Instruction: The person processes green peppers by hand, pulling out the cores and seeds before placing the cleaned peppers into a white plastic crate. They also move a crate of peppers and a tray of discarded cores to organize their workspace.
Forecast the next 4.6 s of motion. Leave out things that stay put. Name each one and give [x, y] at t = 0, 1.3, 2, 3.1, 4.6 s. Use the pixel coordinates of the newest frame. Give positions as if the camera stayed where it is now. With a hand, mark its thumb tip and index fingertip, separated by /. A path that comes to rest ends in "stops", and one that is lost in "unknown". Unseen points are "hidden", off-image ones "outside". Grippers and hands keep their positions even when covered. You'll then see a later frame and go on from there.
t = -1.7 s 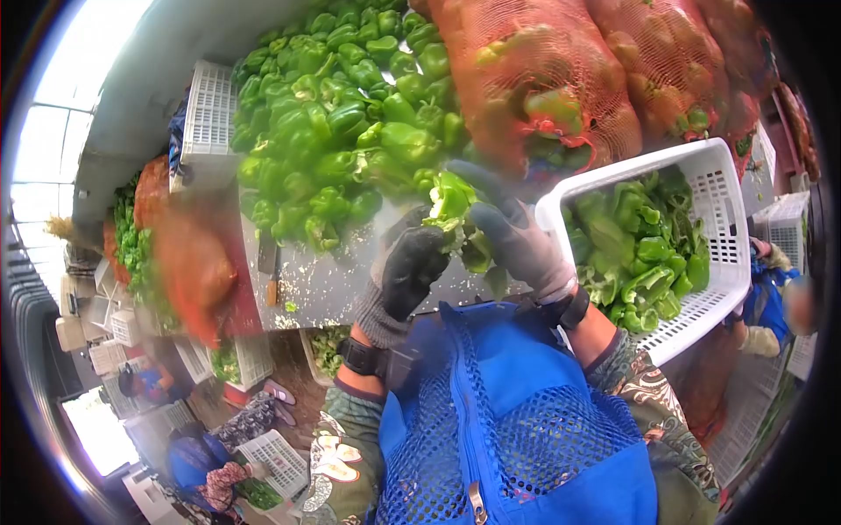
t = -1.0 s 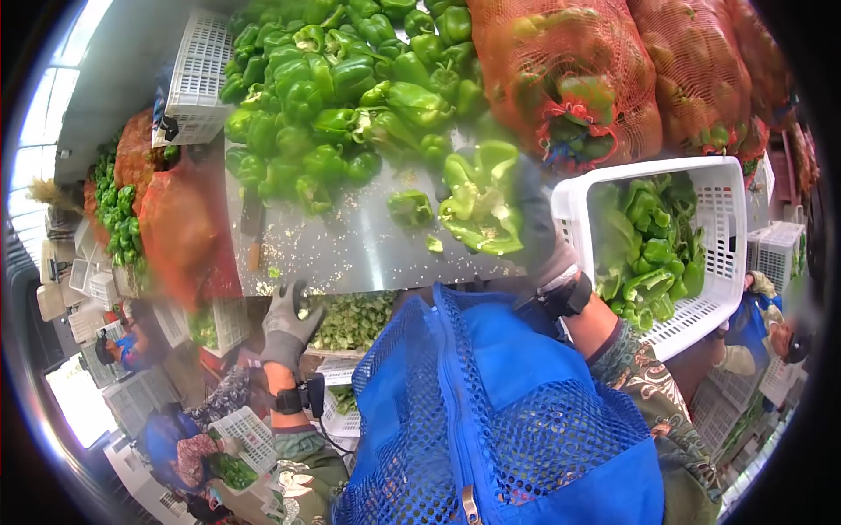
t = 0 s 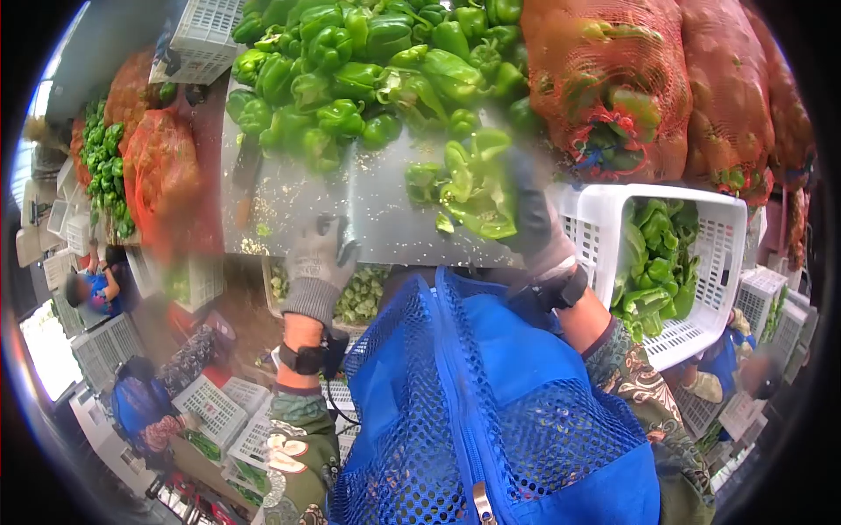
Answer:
torn-open green pepper: [478, 186] [555, 169] [574, 176] hidden hidden
small green pepper piece: [423, 184] [423, 184] [423, 184] [420, 184] [474, 186]
left hand: [337, 239]/[339, 217] [534, 200]/[545, 173] [559, 212]/[557, 194] [385, 209]/[388, 207] [471, 208]/[461, 158]
right hand: [521, 149]/[477, 143] [584, 182]/[570, 160] [591, 196]/[590, 169] [425, 186]/[443, 171] [484, 172]/[466, 148]

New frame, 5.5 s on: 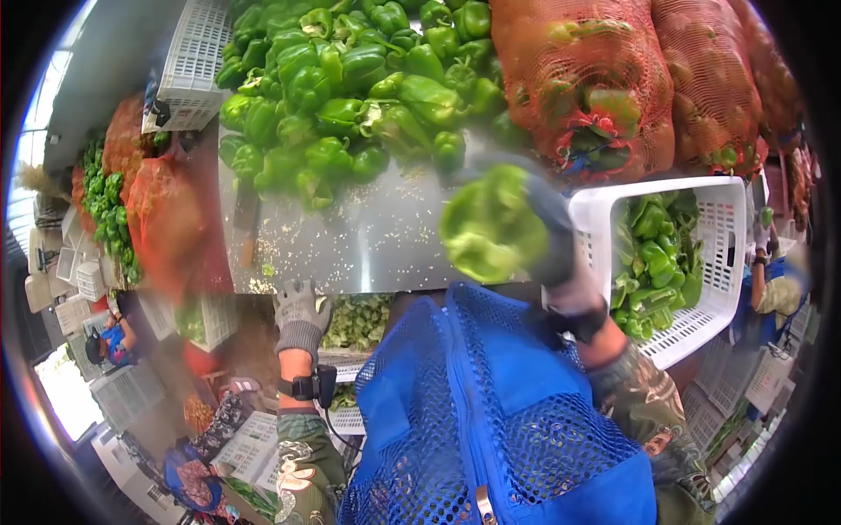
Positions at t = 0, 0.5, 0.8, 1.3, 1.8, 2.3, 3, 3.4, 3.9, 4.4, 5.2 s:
round green bell pepper: [448, 150] [447, 144] [465, 147] [468, 181] [483, 164] [504, 169] [522, 201] [505, 214] [493, 236] [477, 241] [388, 291]
narrow green pepper half: hidden hidden hidden hidden hidden [455, 195] [706, 251] hidden hidden hidden hidden
left hand: [325, 292]/[316, 276] [455, 169]/[450, 137] [465, 132]/[460, 125] [464, 172]/[452, 142] [442, 146]/[444, 141] [420, 122]/[464, 121] [532, 199]/[540, 134] [500, 230]/[490, 164] [479, 262]/[465, 203] [461, 253]/[457, 195] [338, 227]/[334, 208]
right hand: [538, 185]/[489, 167] [621, 232]/[614, 209] [508, 188]/[504, 178] [473, 209]/[471, 155] [485, 161]/[482, 158] [548, 125]/[495, 132] [576, 163]/[516, 159] [518, 190]/[498, 151] [496, 257]/[469, 206] [485, 265]/[473, 221] [361, 268]/[355, 260]

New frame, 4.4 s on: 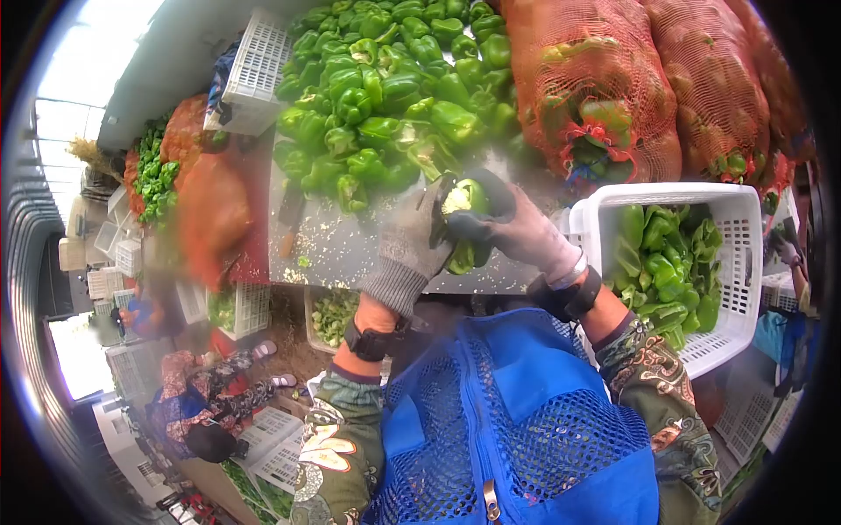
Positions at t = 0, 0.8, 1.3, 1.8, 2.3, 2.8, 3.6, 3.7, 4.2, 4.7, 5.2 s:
round green bell pepper: [465, 220] [373, 262] [374, 220] [441, 171] [423, 191] [517, 189] hidden hidden hidden hidden hidden
white pepper core: hidden [362, 191] [343, 245] hidden hidden hidden hidden hidden hidden hidden hidden
long green pepper half: [430, 154] [430, 154] [430, 154] [430, 154] [430, 154] [430, 154] [466, 193] [466, 194] [427, 218] [410, 220] [439, 251]
left hand: [448, 226]/[442, 175] [356, 200]/[356, 187] [345, 252]/[334, 237] [341, 312]/[327, 297] [421, 206]/[426, 184] [409, 182]/[432, 181] [458, 186]/[448, 153] [459, 197]/[457, 152] [415, 212]/[410, 182] [408, 200]/[401, 149] [421, 229]/[418, 198]
right hand: [456, 224]/[455, 196] [366, 226]/[364, 223] [385, 200]/[371, 188] [464, 163]/[442, 141] [431, 189]/[438, 159] [490, 198]/[514, 181] [495, 200]/[516, 162] [467, 199]/[477, 157] [429, 206]/[431, 176] [405, 206]/[416, 169] [449, 219]/[424, 208]

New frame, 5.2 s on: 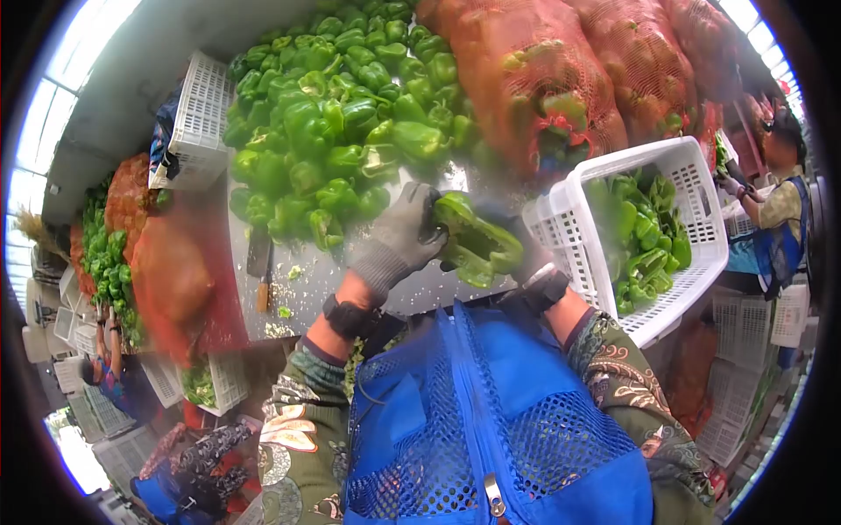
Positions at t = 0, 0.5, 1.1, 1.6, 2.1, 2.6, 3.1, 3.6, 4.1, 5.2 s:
long green pepper half: [476, 240] [473, 234] [434, 242] [438, 234] [453, 225] [407, 203] [410, 233] [486, 215] [597, 190] hidden
large green bell pepper: [419, 142] [419, 142] [419, 142] [419, 142] [419, 142] [419, 142] [419, 142] [419, 142] [419, 142] [462, 220]
left hand: [442, 230]/[435, 200] [346, 273]/[342, 262] [437, 229]/[418, 220] [430, 238]/[407, 210] [352, 263]/[349, 253] [401, 225]/[400, 211] [398, 230]/[399, 226] [468, 179]/[453, 170] [535, 182]/[527, 152] [452, 190]/[444, 190]
right hand: [485, 205]/[447, 206] [496, 200]/[451, 185] [433, 205]/[410, 214] [433, 201]/[421, 187] [474, 184]/[446, 176] [468, 192]/[452, 196] [549, 227]/[531, 230] [555, 228]/[538, 230] [544, 243]/[531, 246] [466, 200]/[472, 192]

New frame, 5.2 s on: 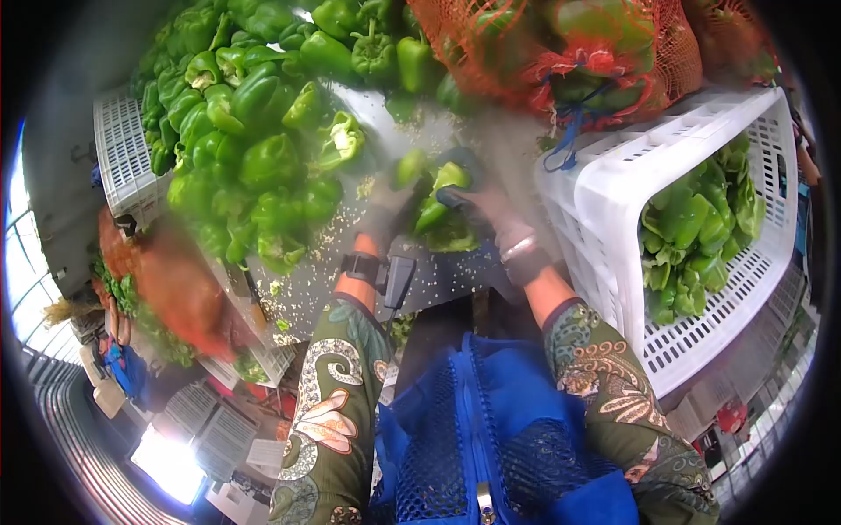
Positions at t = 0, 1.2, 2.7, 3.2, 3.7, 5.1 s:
large green bell pepper: [443, 206] [398, 276] [420, 349] [443, 320] [403, 339] [401, 348]
elongated green pepper half: hidden hidden [370, 214] [704, 258] stops
left hand: [417, 169]/[410, 159] [371, 338]/[321, 257] [263, 271]/[317, 247] [434, 473]/[384, 517] [361, 375]/[311, 331] [365, 342]/[334, 310]
right hand: [439, 190]/[450, 163] [370, 309]/[377, 263] [398, 352]/[407, 324] [484, 332]/[470, 283] [433, 391]/[441, 313] [350, 372]/[351, 329]

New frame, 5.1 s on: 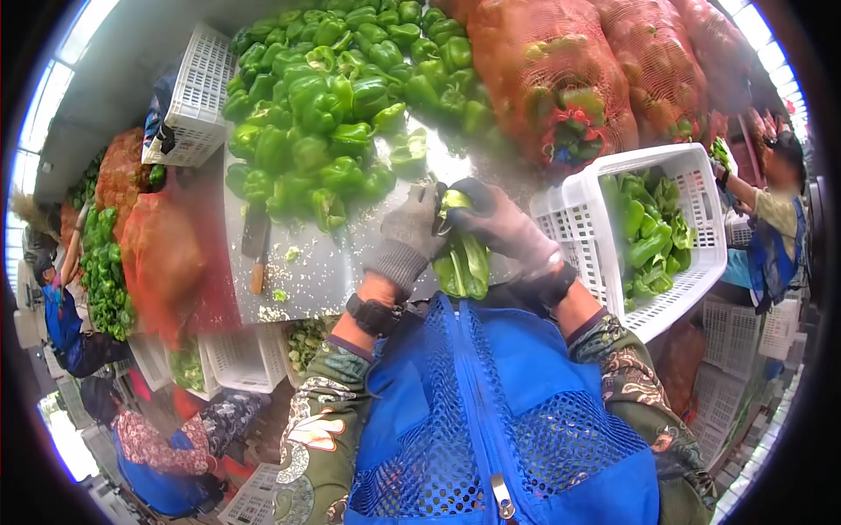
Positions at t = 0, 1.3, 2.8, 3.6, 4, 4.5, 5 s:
large green bell pepper: [460, 247] [453, 220] [469, 225] [653, 154] hidden hidden hidden
ragged green pepper piece: hidden hidden hidden [480, 224] [488, 223] [478, 189] [646, 188]
left hand: [446, 222]/[438, 189] [437, 218]/[432, 186] [465, 241]/[457, 225] [446, 243]/[439, 226] [477, 221]/[470, 214] [460, 198]/[456, 180] [403, 183]/[392, 168]
right hand: [452, 213]/[451, 196] [453, 198]/[454, 186] [469, 209]/[457, 205] [657, 156]/[671, 139] [528, 210]/[530, 196] [483, 199]/[479, 185] [657, 187]/[631, 153]

